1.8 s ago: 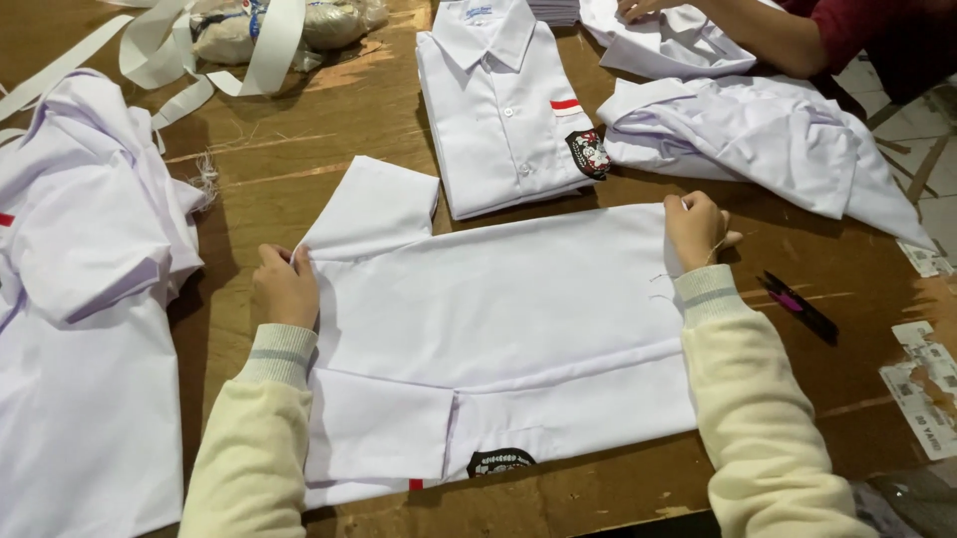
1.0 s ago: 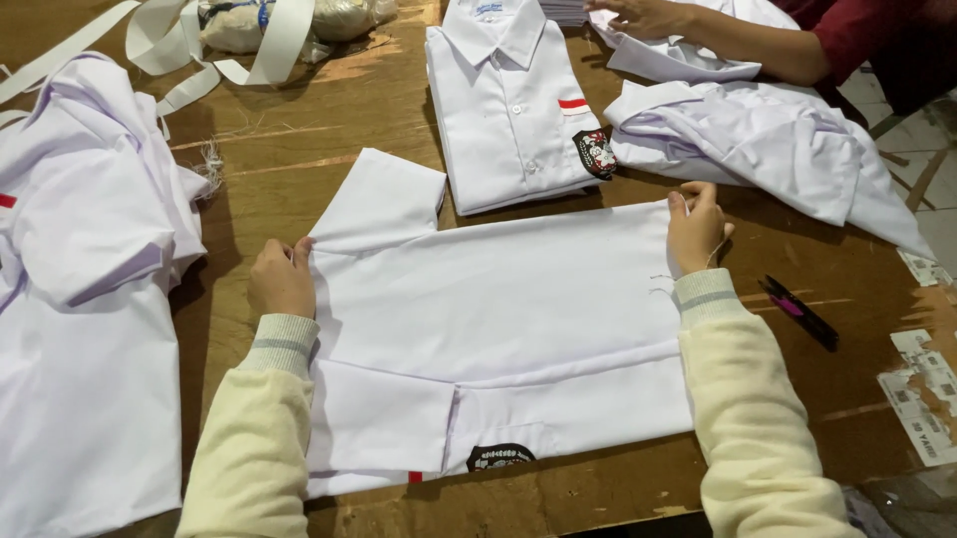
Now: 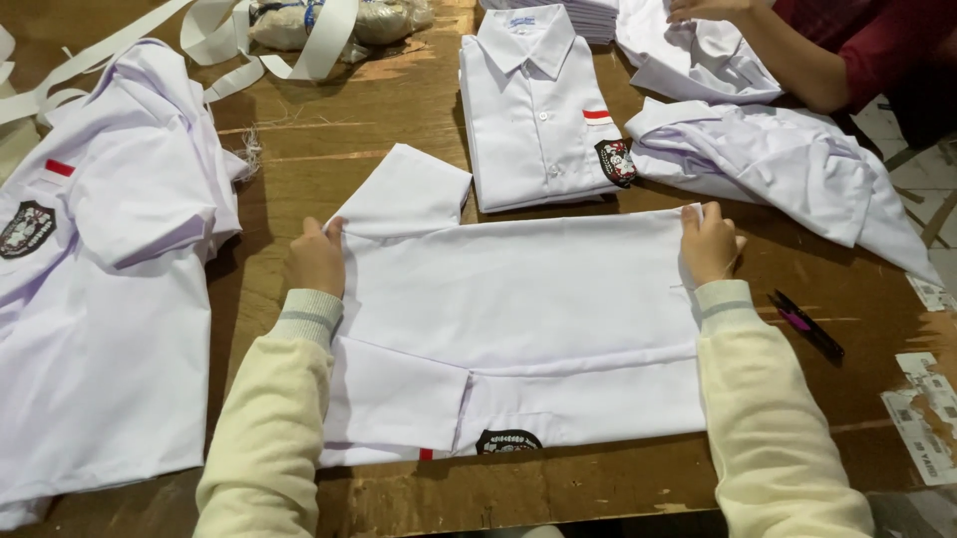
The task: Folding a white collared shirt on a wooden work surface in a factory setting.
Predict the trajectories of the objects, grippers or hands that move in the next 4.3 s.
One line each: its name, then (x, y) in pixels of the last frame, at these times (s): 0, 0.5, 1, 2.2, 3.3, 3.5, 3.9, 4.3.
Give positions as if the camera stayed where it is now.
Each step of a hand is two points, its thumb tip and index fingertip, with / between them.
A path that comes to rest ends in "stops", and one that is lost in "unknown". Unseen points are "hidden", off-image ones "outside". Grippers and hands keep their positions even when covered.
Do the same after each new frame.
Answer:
white collared shirt: (514, 329) (520, 330) (521, 327) (519, 355) stops
left hand: (339, 220)/(324, 237) (345, 226)/(331, 243) (341, 258)/(323, 238) (296, 327)/(295, 325) (291, 311)/(304, 291) (298, 299)/(309, 288) (293, 296)/(306, 290) (406, 292)/(402, 254)
right hand: (687, 207)/(696, 215) (683, 211)/(697, 221) (689, 242)/(700, 227) (741, 307)/(733, 299) (705, 280)/(695, 273) (702, 276)/(697, 276) (705, 274)/(706, 272) (502, 323)/(517, 275)

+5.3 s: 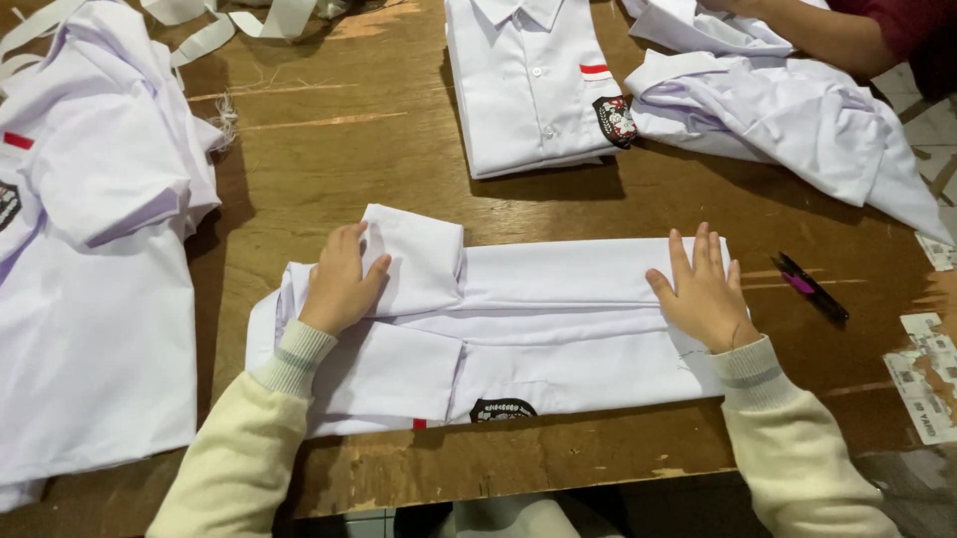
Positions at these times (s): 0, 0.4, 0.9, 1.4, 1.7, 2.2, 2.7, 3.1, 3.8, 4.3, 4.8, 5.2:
white collared shirt: (508, 324) (511, 325) (505, 329) (510, 326) (504, 303) stops
left hand: (384, 257)/(365, 226) (368, 247)/(358, 233) (293, 286)/(299, 285) (299, 250)/(288, 265) (288, 232)/(278, 254) (290, 247)/(288, 246) (264, 246)/(270, 247) (279, 261)/(274, 252) (287, 251)/(288, 244) (273, 242)/(277, 247) (285, 248)/(289, 246) (282, 242)/(288, 243)
right hand: (650, 268)/(675, 235) (653, 267)/(677, 235) (653, 270)/(680, 232) (688, 238)/(696, 241) (686, 211)/(694, 218) stops

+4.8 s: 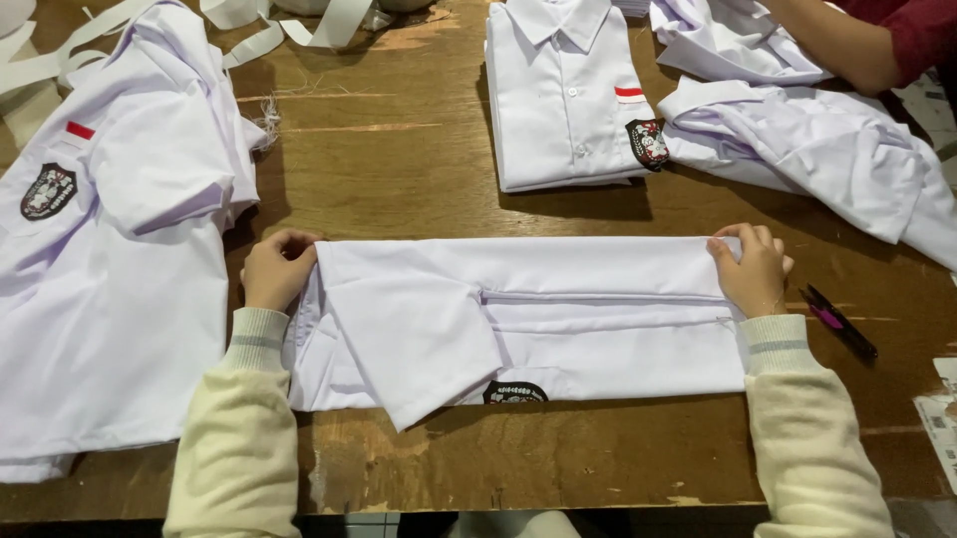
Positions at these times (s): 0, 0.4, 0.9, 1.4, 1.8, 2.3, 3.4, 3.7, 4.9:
left hand: (317, 248)/(320, 245) (315, 241)/(320, 242) (318, 244)/(318, 244) (316, 251)/(319, 248) (311, 246)/(317, 244) (306, 234)/(299, 256) (435, 271)/(424, 240) (437, 297)/(419, 251) (382, 266)/(356, 233)
right hand: (713, 241)/(719, 242) (713, 242)/(719, 242) (714, 241)/(719, 242) (719, 243)/(725, 244) (719, 242)/(725, 243) (720, 241)/(725, 242) (468, 294)/(477, 240) (552, 282)/(562, 245) (679, 267)/(705, 237)

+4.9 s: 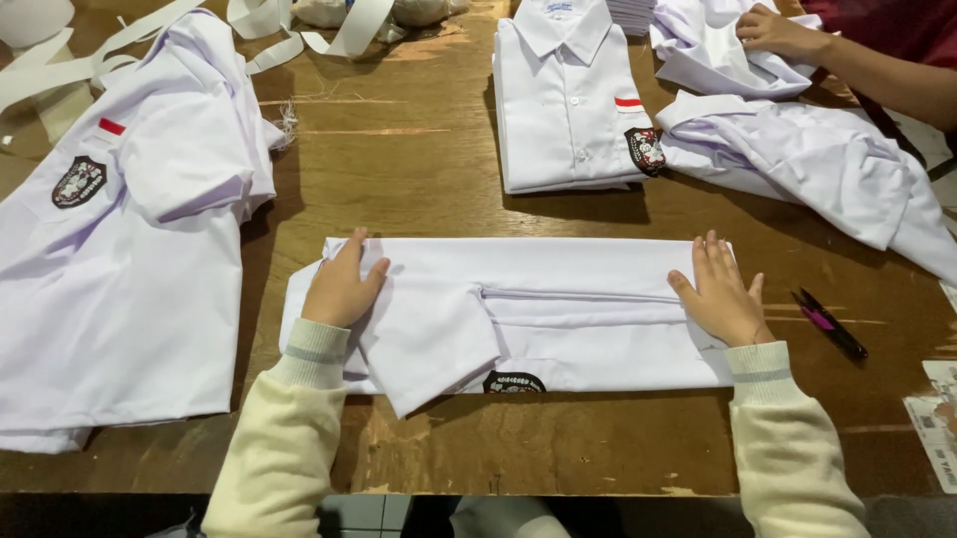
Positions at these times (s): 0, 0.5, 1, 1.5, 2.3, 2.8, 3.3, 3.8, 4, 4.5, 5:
left hand: (387, 261)/(364, 230) (341, 229)/(315, 247) (326, 231)/(301, 227) (290, 214)/(286, 199) (352, 304)/(353, 264) (383, 397)/(405, 356) (371, 351)/(391, 341) (344, 319)/(356, 330) (349, 331)/(358, 333) (362, 252)/(370, 244) (416, 294)/(407, 254)
right hand: (672, 267)/(698, 241) (673, 264)/(699, 240) (674, 267)/(702, 236) (695, 259)/(731, 221) (681, 297)/(698, 260) (504, 337)/(472, 321) (498, 332)/(471, 320) (538, 296)/(535, 293) (540, 294)/(541, 293) (530, 279)/(533, 238) (671, 285)/(685, 254)

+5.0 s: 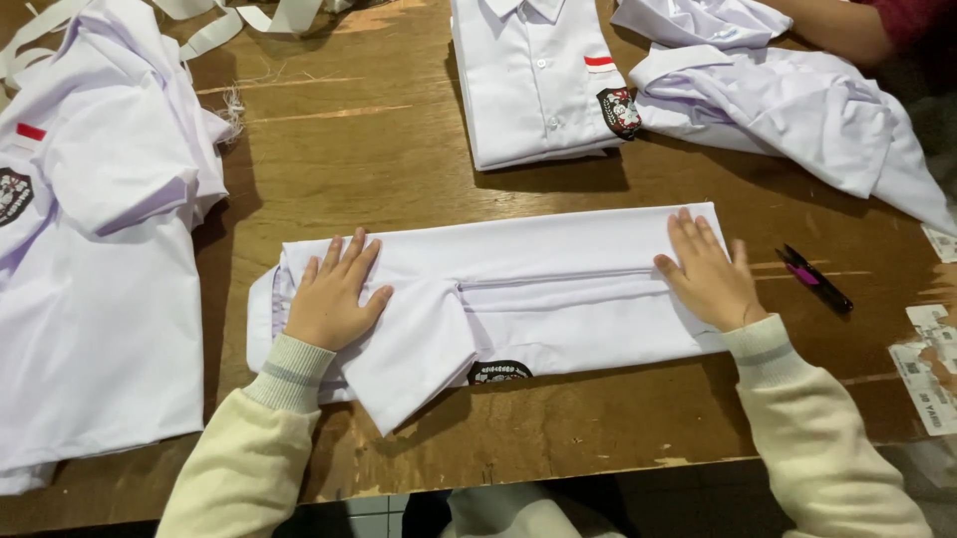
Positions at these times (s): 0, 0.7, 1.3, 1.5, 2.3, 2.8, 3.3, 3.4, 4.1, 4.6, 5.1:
left hand: (390, 287)/(376, 245) (338, 268)/(320, 249) (337, 271)/(316, 247) (254, 229)/(252, 241) (277, 255)/(264, 233) (275, 243)/(270, 233) (273, 239)/(276, 231) (268, 244)/(278, 234) (282, 238)/(269, 238) (255, 229)/(219, 199) (374, 413)/(387, 367)
right hand: (654, 255)/(667, 220) (581, 263)/(590, 223) (649, 235)/(680, 213) (645, 243)/(680, 210) (644, 243)/(675, 209) (646, 243)/(677, 210) (647, 243)/(677, 209) (648, 243)/(677, 209) (650, 243)/(677, 210) (646, 243)/(679, 205) (477, 325)/(442, 318)

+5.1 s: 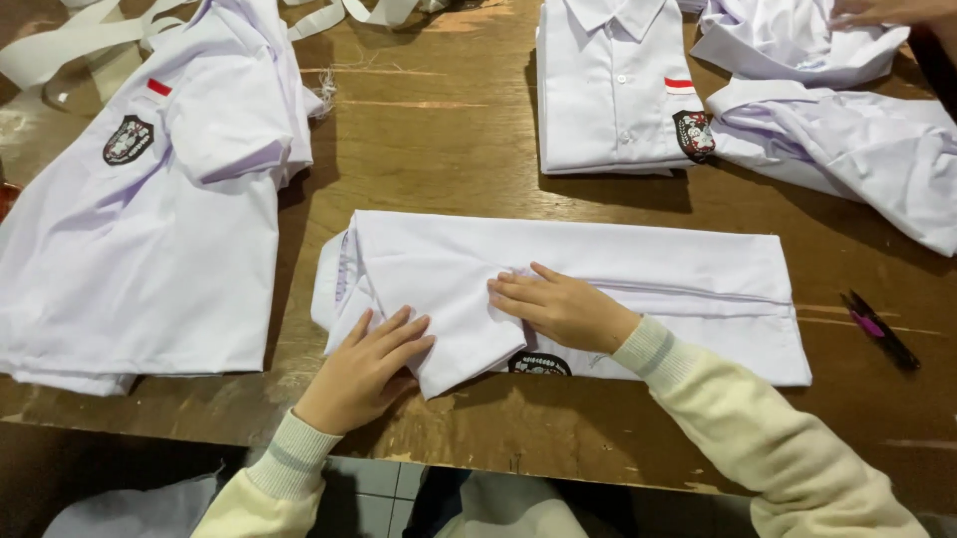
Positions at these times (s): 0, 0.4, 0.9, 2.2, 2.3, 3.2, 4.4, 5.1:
left hand: (413, 383)/(433, 341) (419, 381)/(427, 331) (405, 259)/(387, 269) (399, 267)/(395, 255) (396, 264)/(391, 254) (438, 264)/(427, 239) (428, 243)/(403, 211) (429, 289)/(406, 243)
right hand: (523, 316)/(492, 303) (517, 301)/(499, 300) (490, 238)/(496, 256) (493, 249)/(495, 246) (488, 244)/(494, 246) (456, 273)/(460, 230) (702, 256)/(747, 235) (655, 306)/(694, 262)

